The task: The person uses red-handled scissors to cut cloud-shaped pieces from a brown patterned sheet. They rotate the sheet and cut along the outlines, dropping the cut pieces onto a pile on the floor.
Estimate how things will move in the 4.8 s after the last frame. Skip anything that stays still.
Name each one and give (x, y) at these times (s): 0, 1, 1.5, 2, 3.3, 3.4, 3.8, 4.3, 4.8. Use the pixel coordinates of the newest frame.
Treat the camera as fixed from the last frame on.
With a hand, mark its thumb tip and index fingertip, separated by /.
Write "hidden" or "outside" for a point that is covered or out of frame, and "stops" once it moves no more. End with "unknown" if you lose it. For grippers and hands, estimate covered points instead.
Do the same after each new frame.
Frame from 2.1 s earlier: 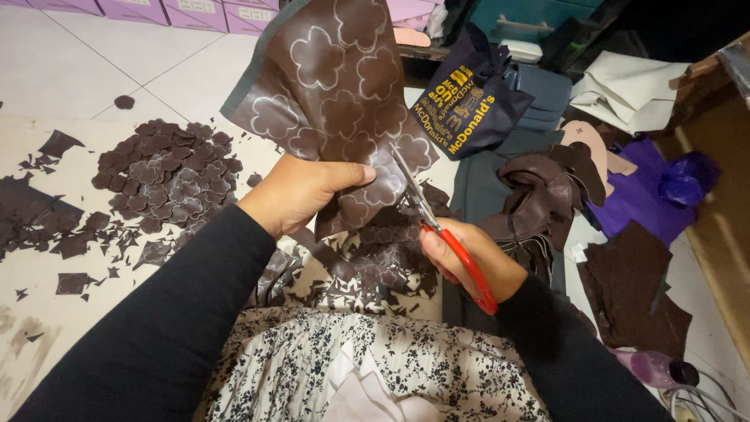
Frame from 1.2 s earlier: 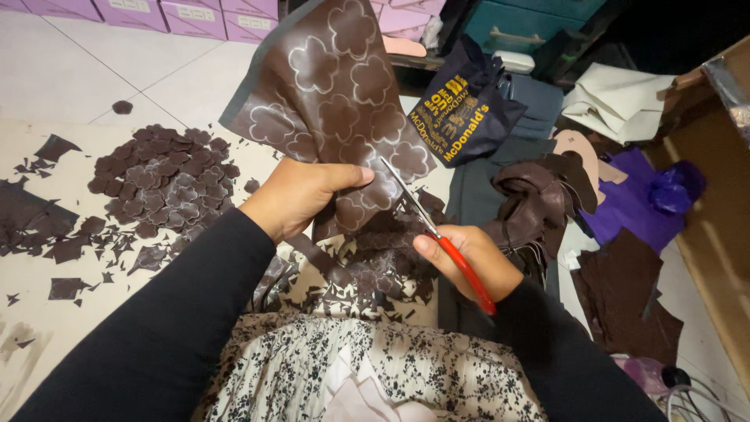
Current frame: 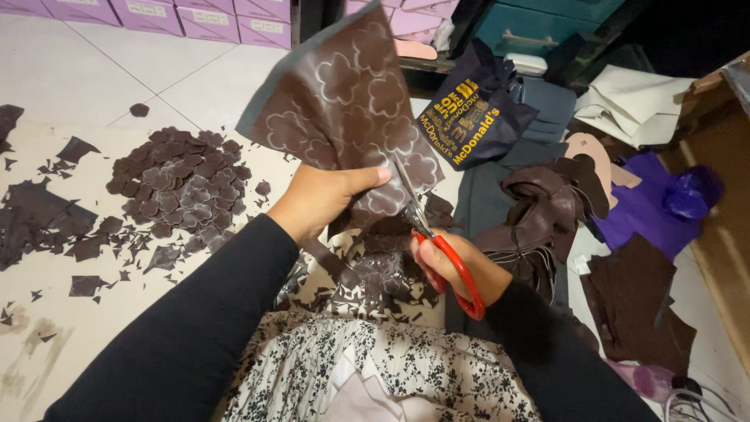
brown sheet with cloud outlines: (348, 117) (351, 118) (352, 117) (353, 119) (378, 140) (378, 136) (371, 129) stops
left hand: (382, 176)/(380, 160) (387, 179)/(384, 167) (390, 179)/(387, 166) (381, 171)/(386, 169) (397, 177)/(398, 153) (395, 175)/(398, 158) (389, 167)/(392, 152) (380, 153)/(380, 137) (381, 155)/(382, 144)
right hand: (422, 244)/(424, 264) (423, 238)/(433, 263) (420, 233)/(430, 263) (421, 233)/(432, 260) (423, 229)/(426, 260) (423, 228)/(424, 260) (419, 229)/(419, 252) (421, 228)/(420, 262) (415, 231)/(420, 257)

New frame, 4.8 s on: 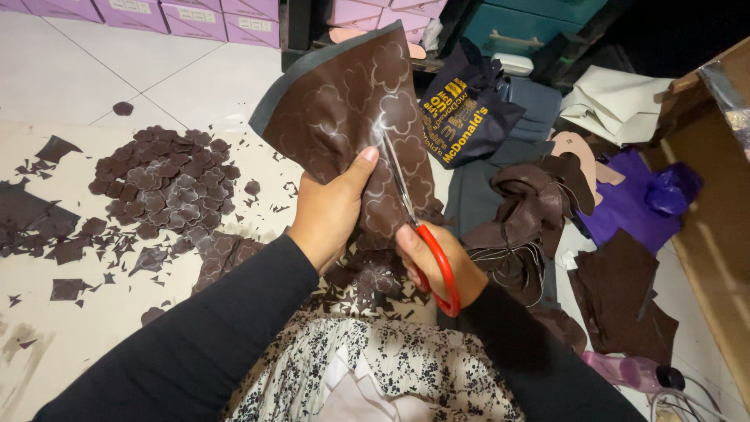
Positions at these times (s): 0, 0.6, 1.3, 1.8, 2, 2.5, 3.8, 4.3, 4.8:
red-handled scissors: (417, 224) (416, 223) (412, 219) (419, 218) (421, 219) (440, 210) (409, 225) stops
brown sheet with cloud outlines: (355, 127) (356, 129) (358, 132) (356, 133) (356, 135) (370, 147) (360, 163) (359, 163) (360, 170)
left hand: (370, 154)/(371, 143) (377, 158)/(373, 142) (371, 158)/(375, 154) (373, 157)/(377, 149) (373, 160)/(378, 157) (346, 138)/(352, 129) (369, 158)/(376, 152) (365, 156)/(372, 158) (364, 160)/(372, 161)
right hand: (405, 229)/(411, 255) (404, 224)/(404, 257) (399, 228)/(401, 252) (406, 223)/(405, 245) (410, 220)/(411, 249) (424, 217)/(424, 237) (400, 223)/(405, 261) (400, 227)/(403, 258) (403, 223)/(411, 271)

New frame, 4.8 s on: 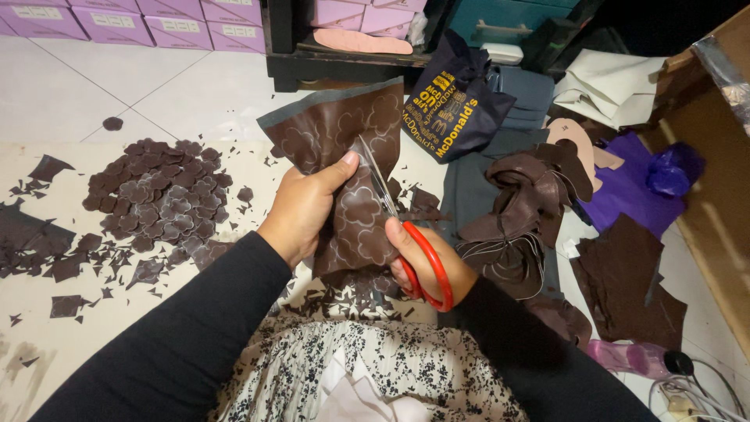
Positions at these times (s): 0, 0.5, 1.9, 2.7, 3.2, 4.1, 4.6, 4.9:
right hand: (395, 220)/(405, 268) (393, 221)/(413, 270) (388, 226)/(394, 268) (383, 228)/(396, 268) (379, 231)/(395, 269) stops

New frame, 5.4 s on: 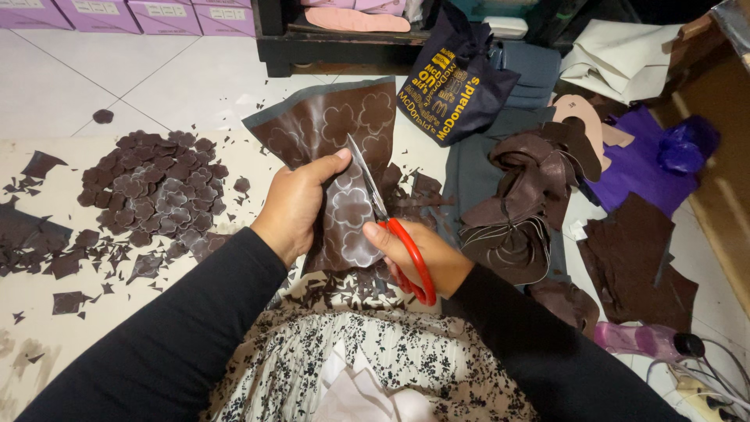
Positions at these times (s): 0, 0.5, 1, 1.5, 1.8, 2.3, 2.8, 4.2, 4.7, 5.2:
red-handled scissors: (389, 220) (396, 217) (400, 215) (401, 214) (402, 217) (402, 217) (404, 219) (398, 220) (398, 221) (409, 212)
brown sheet with cloud outlines: (336, 166) (340, 157) (342, 150) (339, 150) (344, 151) (340, 146) (342, 146) (353, 161) (354, 164) (364, 162)
left hand: (342, 154)/(351, 161) (345, 150)/(353, 144) (350, 150)/(356, 137) (348, 150)/(350, 132) (353, 153)/(359, 142) (341, 150)/(348, 140) (343, 146)/(346, 131) (347, 149)/(361, 144) (346, 150)/(362, 148) (360, 155)/(374, 155)
right hand: (372, 227)/(389, 259) (379, 222)/(392, 255) (390, 218)/(390, 254) (391, 212)/(401, 248) (389, 217)/(395, 247) (389, 220)/(397, 248) (394, 221)/(402, 249) (387, 207)/(390, 257) (385, 208)/(373, 248) (401, 203)/(365, 212)

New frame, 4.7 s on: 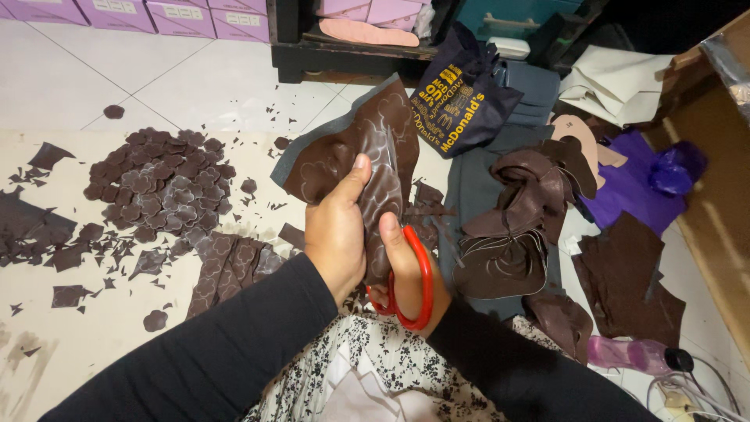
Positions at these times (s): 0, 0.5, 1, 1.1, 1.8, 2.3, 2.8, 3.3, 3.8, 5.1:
red-handled scissors: (404, 230) (416, 222) (416, 216) (419, 215) (431, 214) (431, 215) (430, 209) (438, 203) (456, 188) (468, 141)
brown sheet with cloud outlines: (366, 173) (376, 172) (368, 168) (367, 168) (362, 178) (370, 186) (372, 189) (371, 204) (375, 194) (359, 67)
left hand: (358, 161)/(373, 158) (372, 166)/(384, 165) (363, 164)/(377, 160) (364, 160)/(376, 159) (368, 164)/(375, 158) (377, 174)/(383, 169) (380, 171)/(385, 176) (388, 175)/(393, 179) (383, 160)/(390, 173) (359, 121)/(366, 107)
right hand: (393, 217)/(379, 255) (409, 213)/(373, 220) (402, 207)/(370, 229) (409, 212)/(374, 228) (419, 212)/(426, 246) (419, 210)/(420, 243) (419, 202)/(415, 239) (428, 192)/(423, 233) (415, 194)/(411, 198) (430, 150)/(429, 150)

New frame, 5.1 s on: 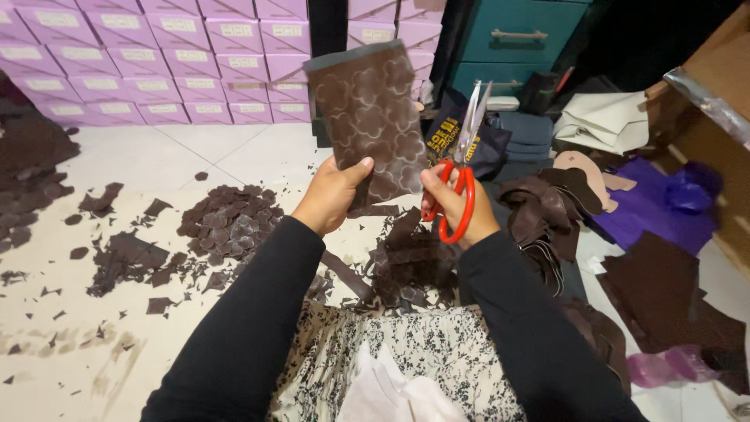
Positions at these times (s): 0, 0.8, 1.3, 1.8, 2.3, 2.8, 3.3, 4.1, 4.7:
red-handled scissors: (458, 166) (426, 204) (425, 204) (417, 216) (423, 222) (423, 224) (425, 220) (420, 221) (418, 223)
brown sheet with cloud outlines: (369, 123) (342, 110) (360, 109) (359, 108) (357, 112) (363, 109) (358, 111) (346, 112) (350, 115)
left hand: (372, 160)/(377, 151) (382, 145)/(377, 132) (385, 153)/(378, 144) (381, 161)/(371, 146) (385, 166)/(379, 151) (387, 163)/(380, 147) (386, 164)/(380, 149) (378, 159)/(371, 143) (378, 164)/(369, 148)
right hand: (428, 176)/(429, 177) (403, 213)/(419, 224) (412, 204)/(411, 221) (407, 214)/(406, 236) (412, 220)/(415, 247) (414, 221)/(410, 245) (415, 218)/(415, 244) (409, 220)/(416, 247) (404, 220)/(416, 245)

